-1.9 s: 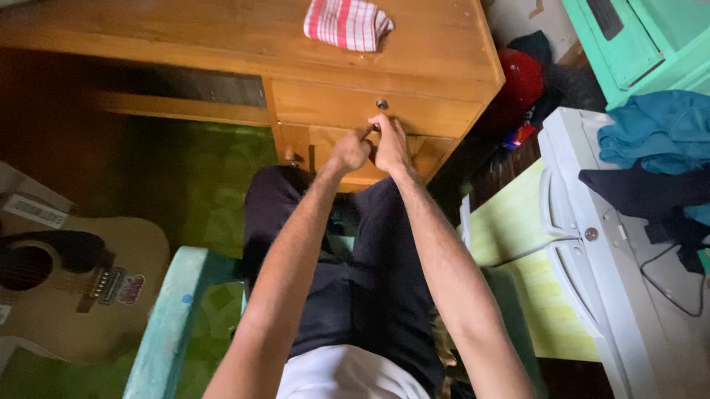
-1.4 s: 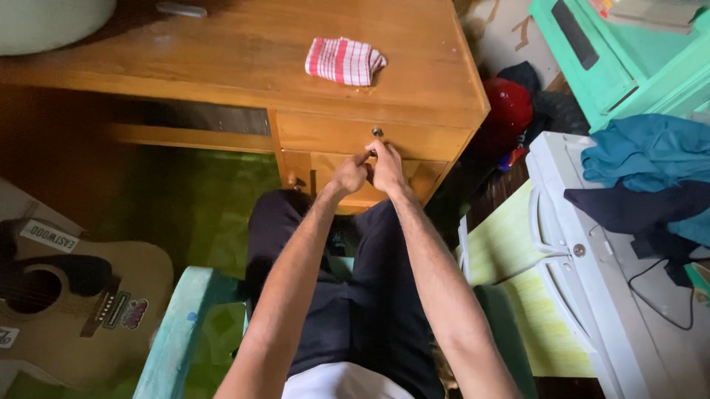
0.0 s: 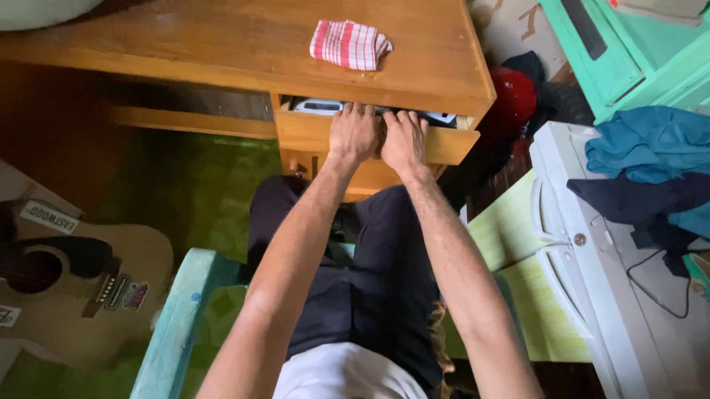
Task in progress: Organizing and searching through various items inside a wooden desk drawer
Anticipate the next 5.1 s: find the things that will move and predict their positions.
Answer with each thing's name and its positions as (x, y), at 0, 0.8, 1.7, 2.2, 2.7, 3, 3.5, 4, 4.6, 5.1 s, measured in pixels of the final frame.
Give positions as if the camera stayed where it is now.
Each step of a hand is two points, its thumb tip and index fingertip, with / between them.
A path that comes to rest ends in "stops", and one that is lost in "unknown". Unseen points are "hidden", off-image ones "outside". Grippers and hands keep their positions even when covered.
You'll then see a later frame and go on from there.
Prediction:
wooden desk drawer: (375, 131) (376, 142) (380, 149) (379, 152) (377, 158) (377, 158) (378, 163) (378, 157) (378, 166) (379, 171)
left hand: (379, 118)/(369, 115) (376, 134)/(362, 133) (368, 139)/(352, 141) (370, 145)/(353, 139) (356, 149)/(349, 151) (298, 118)/(299, 98) (295, 128)/(299, 129) (289, 123)/(290, 115) (291, 142)/(283, 115) (288, 138)/(288, 132)
right hand: (391, 140)/(385, 116) (378, 151)/(391, 156) (374, 143)/(391, 154) (373, 160)/(396, 165) (371, 169)/(389, 175) (423, 128)/(417, 122) (460, 143)/(468, 121) (459, 155)/(457, 135) (470, 170)/(466, 136) (470, 133)/(467, 138)

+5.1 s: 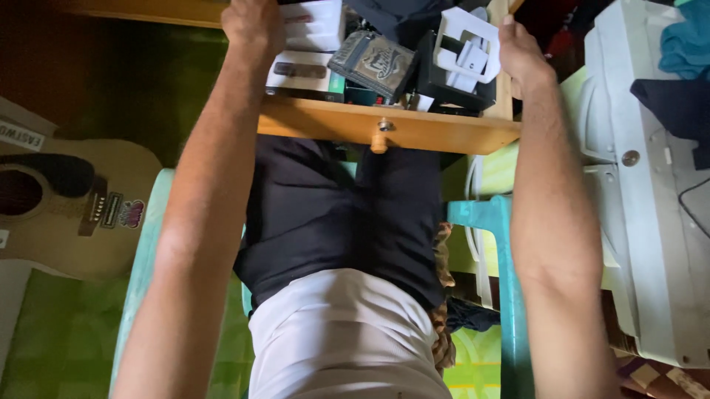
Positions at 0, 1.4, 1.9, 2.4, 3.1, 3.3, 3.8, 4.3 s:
wooden desk drawer: (386, 72) (390, 105) (388, 104) (385, 97) (377, 96) (376, 95) (377, 90) (380, 98)
right hand: (510, 15)/(502, 25) (498, 40)/(513, 17) (500, 43)/(500, 16) (492, 57)/(500, 17) (487, 56)/(502, 15) (487, 54)/(500, 13) (489, 52)/(502, 7) (493, 52)/(489, 29)

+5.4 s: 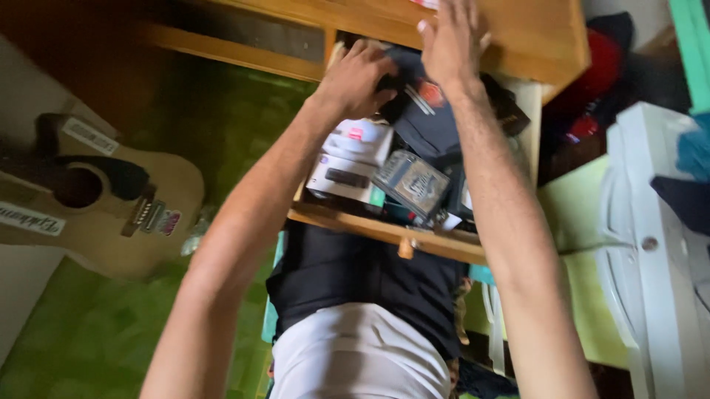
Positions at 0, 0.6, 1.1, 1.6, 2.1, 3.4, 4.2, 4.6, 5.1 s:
red and white checkered cloth: (425, 3) outside outside outside stops
dark pouch with red logo: (424, 109) (424, 109) (424, 109) (424, 109) (420, 82) (460, 64) (477, 18) outside outside
left hand: (393, 95)/(394, 70) (320, 0)/outside outside (362, 37)/(351, 40) (391, 96)/(397, 87) (392, 70)/(373, 66) (387, 46)/(367, 1) (428, 37)/outside (503, 5)/outside
right hand: (424, 26)/outside outside outside (367, 16)/(363, 9) (413, 135)/(421, 91) (508, 90)/(505, 82) (536, 54)/(541, 52) outside (525, 9)/outside

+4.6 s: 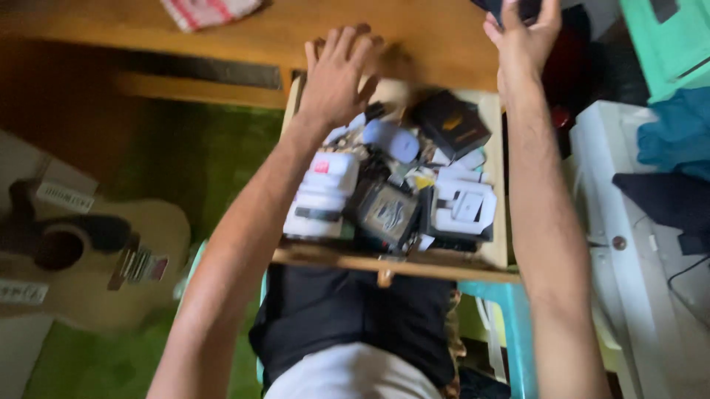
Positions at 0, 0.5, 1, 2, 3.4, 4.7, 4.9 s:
dark pouch with red logo: (513, 8) outside outside outside stops
black box lid with gold logo: (450, 123) (450, 123) (450, 123) (450, 123) (449, 107) outside outside
left hand: (375, 76)/(376, 41) (446, 34)/outside (454, 14)/outside (412, 64)/(421, 52) (409, 94)/(410, 88) (397, 32)/(401, 19) (418, 33)/(416, 18)
right hand: outside (471, 30)/outside (473, 17)/outside (469, 36)/(479, 40) (513, 83)/(459, 90) (502, 0)/outside outside

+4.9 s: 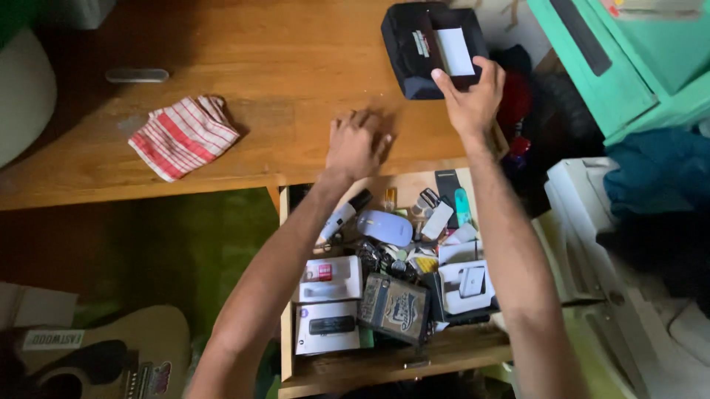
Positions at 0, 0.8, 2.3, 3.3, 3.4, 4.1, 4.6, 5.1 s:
black box lid with gold logo: (455, 48) (428, 52) hidden hidden hidden hidden hidden hidden
black box base with white lining: (464, 293) (464, 293) (441, 233) (379, 239) (382, 240) (342, 196) (356, 199) (369, 213)
white and black cutout box insert: (466, 285) (466, 285) (456, 226) (397, 228) (407, 219) (419, 196) (430, 213) (430, 213)
small white card: hidden hidden (452, 231) (399, 239) (404, 249) (359, 210) (368, 213) (370, 232)
left hand: (387, 136)/(381, 120) (380, 146)/(372, 134) (404, 272)/(384, 248) (391, 261)/(359, 218) (388, 262)/(361, 218) (334, 225)/(317, 213) (356, 235)/(327, 210) (355, 241)/(338, 221)
right hand: (437, 74)/(472, 58) (432, 94)/(460, 56) (446, 214)/(456, 209) (408, 209)/(404, 218) (420, 203)/(411, 212) (413, 198)/(429, 180) (386, 231)/(398, 205) (385, 231)/(387, 216)

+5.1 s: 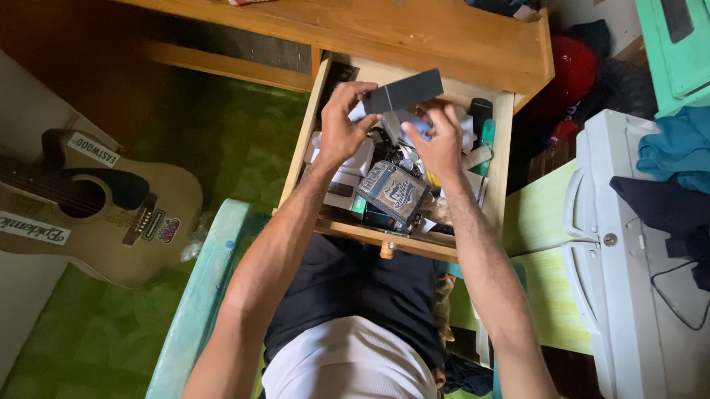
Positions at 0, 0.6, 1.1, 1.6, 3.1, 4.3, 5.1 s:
black box base with white lining: (403, 92) (393, 75) outside outside outside outside hidden
white and black cutout box insert: (464, 127) (464, 127) (464, 127) (464, 127) (453, 86) outside hidden
small white card: (397, 120) (389, 149) stops
left hand: (381, 115)/(373, 84) (390, 109)/(375, 85) (410, 75)/(410, 65) (442, 37)/(441, 33) (420, 129)/(418, 96) (433, 17)/outside (434, 130)/(440, 117)
right hand: (410, 124)/(418, 109) (422, 110)/(434, 89) outside/(531, 13) outside (483, 102)/(483, 90) outside (469, 113)/(465, 106)

